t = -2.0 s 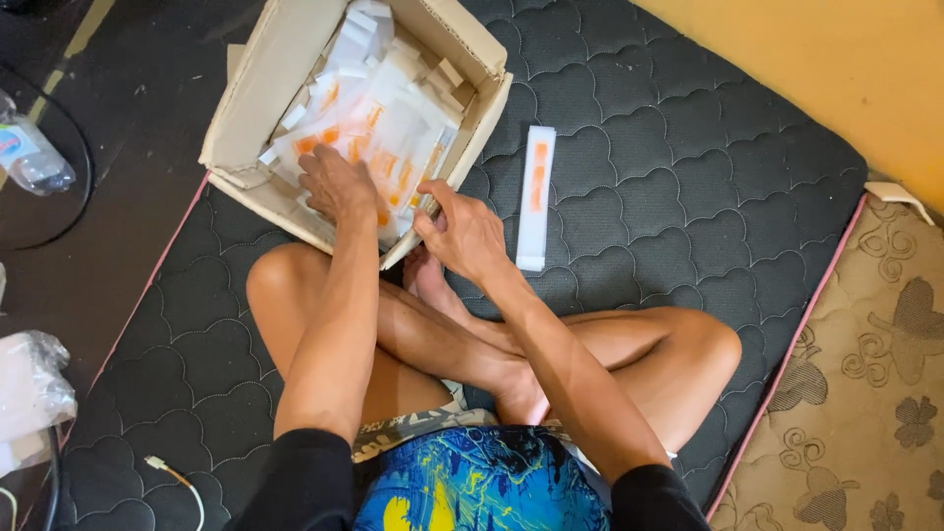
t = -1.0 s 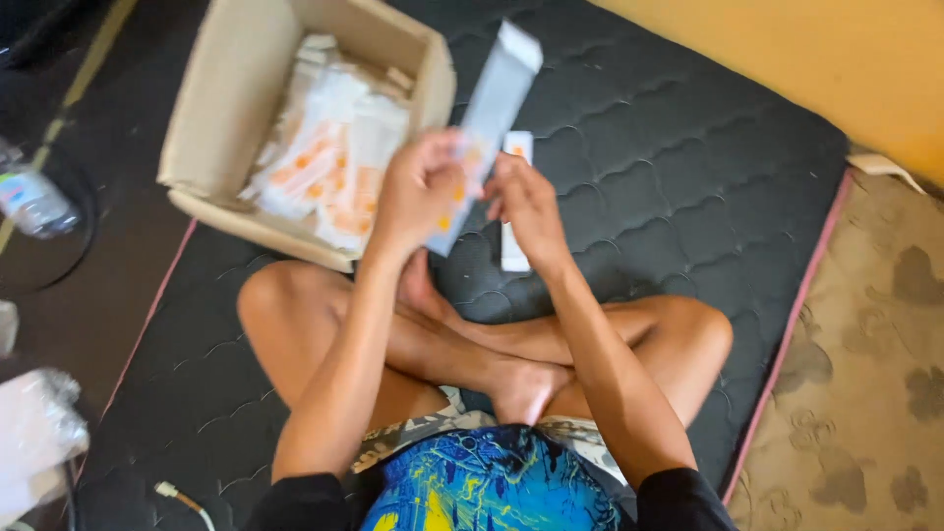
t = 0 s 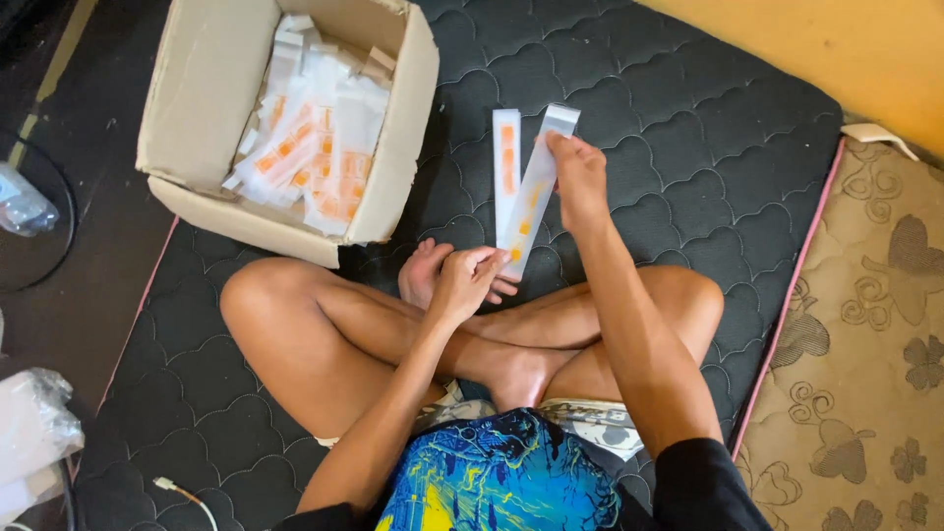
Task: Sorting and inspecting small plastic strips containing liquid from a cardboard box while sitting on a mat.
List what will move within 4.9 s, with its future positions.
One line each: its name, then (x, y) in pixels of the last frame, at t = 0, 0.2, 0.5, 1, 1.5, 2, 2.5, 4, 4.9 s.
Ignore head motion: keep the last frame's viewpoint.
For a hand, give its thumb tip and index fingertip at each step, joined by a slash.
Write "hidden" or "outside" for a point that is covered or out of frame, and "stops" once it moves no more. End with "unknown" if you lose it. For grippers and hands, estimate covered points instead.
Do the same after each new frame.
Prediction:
translucent plastic strip with orange print: (537, 192) (527, 185) (540, 194) (517, 203) (536, 190) (521, 202) (485, 181) (515, 197) (523, 201)
left hand: (507, 254)/(513, 259) (501, 249)/(507, 252) (509, 247)/(515, 255) (503, 211)/(509, 226) (520, 252)/(524, 258) (500, 174)/(513, 186) (451, 134)/(476, 132) (505, 241)/(515, 257) (484, 238)/(487, 248)
right hand: (548, 136)/(539, 143) (546, 136)/(542, 136) (519, 161)/(524, 144) (522, 172)/(501, 180) (547, 148)/(522, 146) (515, 170)/(497, 190) (532, 233)/(529, 250) (538, 128)/(525, 137) (548, 171)/(531, 173)

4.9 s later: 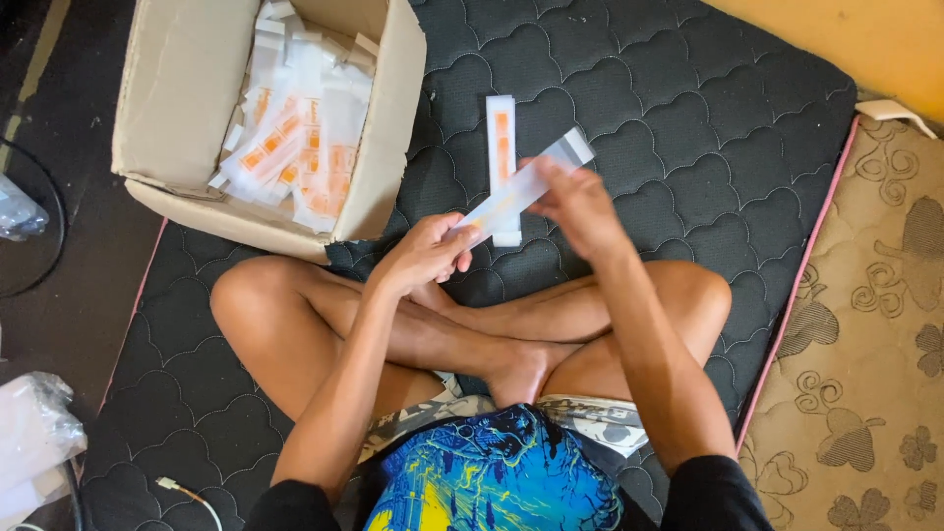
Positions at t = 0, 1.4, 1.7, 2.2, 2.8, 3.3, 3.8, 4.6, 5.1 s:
translucent plastic strip with orange print: (516, 193) (496, 203) (503, 188) (509, 205) (519, 202) (514, 194) (526, 206) (524, 199) (492, 235)
left hand: (476, 233)/(480, 243) (426, 175)/(442, 193) (422, 173)/(440, 188) (529, 204)/(527, 196) (486, 229)/(487, 227) (484, 222)/(486, 196) (529, 222)/(528, 221) (489, 231)/(496, 228) (520, 217)/(524, 221)
right hand: (541, 161)/(524, 163) (546, 197)/(549, 201) (564, 185)/(561, 178) (546, 193)/(538, 182) (578, 172)/(575, 162) (580, 177)/(580, 168) (559, 189)/(561, 140) (531, 171)/(520, 166) (522, 177)/(518, 190)

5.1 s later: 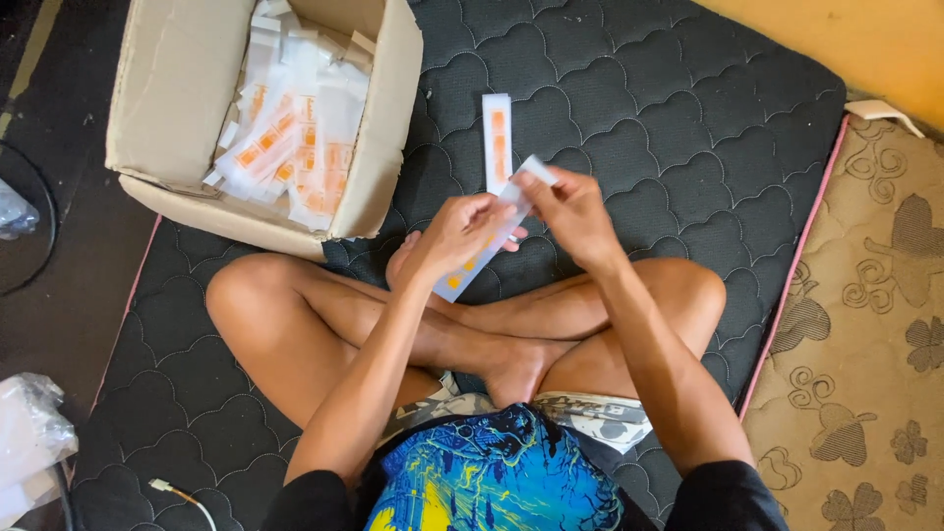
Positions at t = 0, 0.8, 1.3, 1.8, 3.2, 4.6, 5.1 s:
translucent plastic strip with orange print: (491, 232) (520, 185) (517, 208) (522, 186) (458, 166) (504, 183) (529, 177)
left hand: (519, 213)/(523, 218) (485, 238)/(496, 234) (494, 231)/(498, 217) (505, 209)/(517, 220) (409, 117)/(445, 112) (515, 169)/(513, 174) (510, 204)/(511, 210)
right hand: (521, 174)/(516, 187) (547, 150)/(555, 124) (543, 155)/(528, 160) (544, 130)/(531, 139) (533, 215)/(533, 236) (526, 161)/(525, 158) (587, 109)/(582, 110)

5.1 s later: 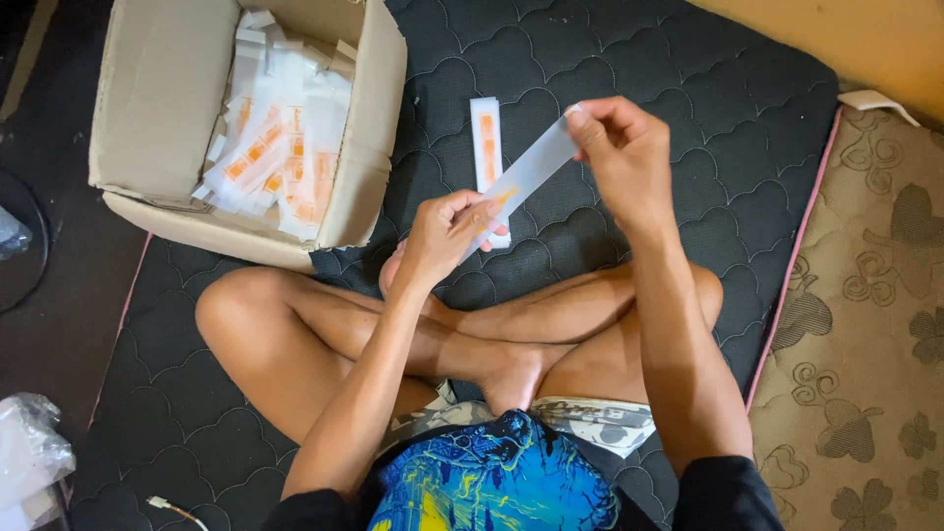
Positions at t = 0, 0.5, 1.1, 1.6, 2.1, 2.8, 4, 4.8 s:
translucent plastic strip with orange print: (516, 181) (507, 192) (494, 203) (492, 207) (505, 188) (494, 217) (505, 171) (498, 170)
left hand: (498, 209)/(500, 215) (488, 205)/(508, 186) (515, 201)/(499, 193) (502, 192)/(507, 190) (470, 203)/(468, 194) (475, 177)/(469, 160) (510, 235)/(507, 234) (470, 190)/(469, 178)
right hand: (571, 111)/(567, 112) (551, 137)/(550, 102) (526, 173)/(520, 145) (512, 178)/(507, 147) (595, 167)/(588, 126) (495, 224)/(495, 203) (527, 130)/(529, 117) (504, 171)/(511, 159)

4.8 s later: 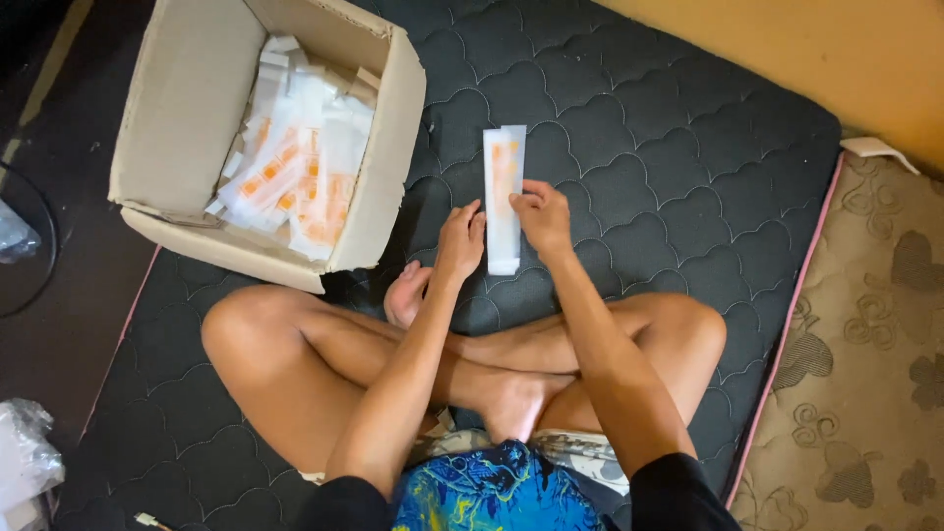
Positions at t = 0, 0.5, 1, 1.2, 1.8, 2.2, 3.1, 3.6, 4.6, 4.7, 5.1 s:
translucent plastic strip with orange print: (506, 195) (498, 200) (499, 202) (500, 204) (469, 200) (470, 201) (472, 188) stops
translucent plastic strip with orange print: hidden hidden hidden hidden hidden hidden hidden hidden (542, 208) (564, 208) (616, 239)
stack of white and orange plastic strips: (497, 202) (497, 202) (499, 197) (500, 199) (469, 200) (469, 202) (472, 191) stops
left hand: (478, 213)/(478, 201) (485, 218)/(485, 197) (484, 219)/(484, 196) (484, 221)/(484, 197) (456, 212)/(456, 200) (453, 211)/(452, 201) (350, 197)/(335, 185) (356, 216)/(340, 211) (531, 238)/(532, 226) (552, 245)/(547, 230) (604, 236)/(602, 240)
right hand: (512, 196)/(519, 185) (506, 207)/(511, 193) (510, 207)/(512, 199) (510, 208)/(511, 201) (481, 203)/(482, 196) (484, 203)/(485, 196) (355, 217)/(356, 209) (357, 221)/(356, 213) (558, 196)/(552, 195) (575, 200)/(568, 203) (640, 214)/(628, 224)

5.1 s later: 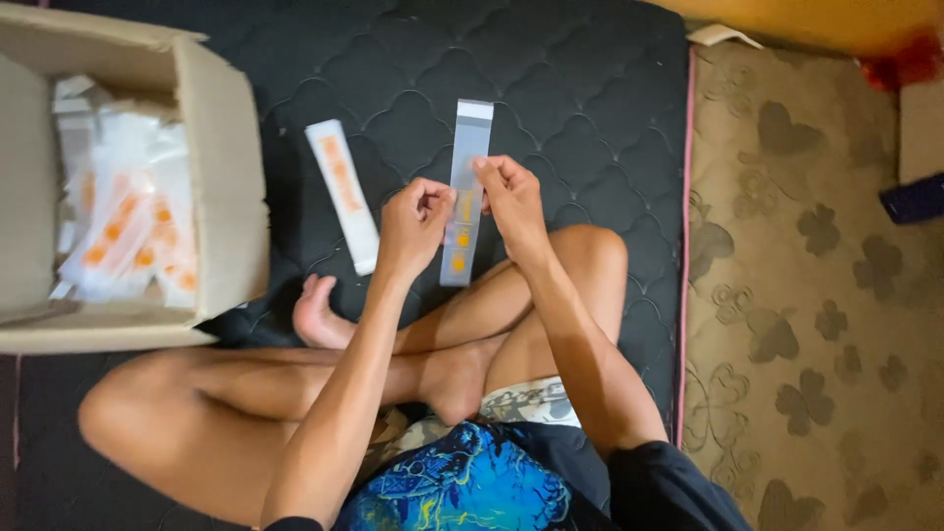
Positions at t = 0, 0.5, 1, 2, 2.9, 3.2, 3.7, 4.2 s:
translucent plastic strip with orange print: (465, 193) (467, 196) (421, 217) (355, 223) (320, 208) (314, 202) (321, 234) (340, 188)
left hand: (452, 195)/(453, 199) (453, 180)/(459, 177) (405, 179)/(412, 189) (348, 252)/(366, 269) (308, 253)/(338, 248) (321, 241)/(308, 238) (307, 204)/(336, 241) (346, 263)/(365, 261)
right hand: (475, 161)/(469, 175) (478, 154)/(472, 161) (427, 159)/(425, 169) (325, 149)/(324, 170) (326, 190)/(314, 191) (321, 160)/(296, 172) (298, 186)/(292, 216) (324, 131)/(304, 139)

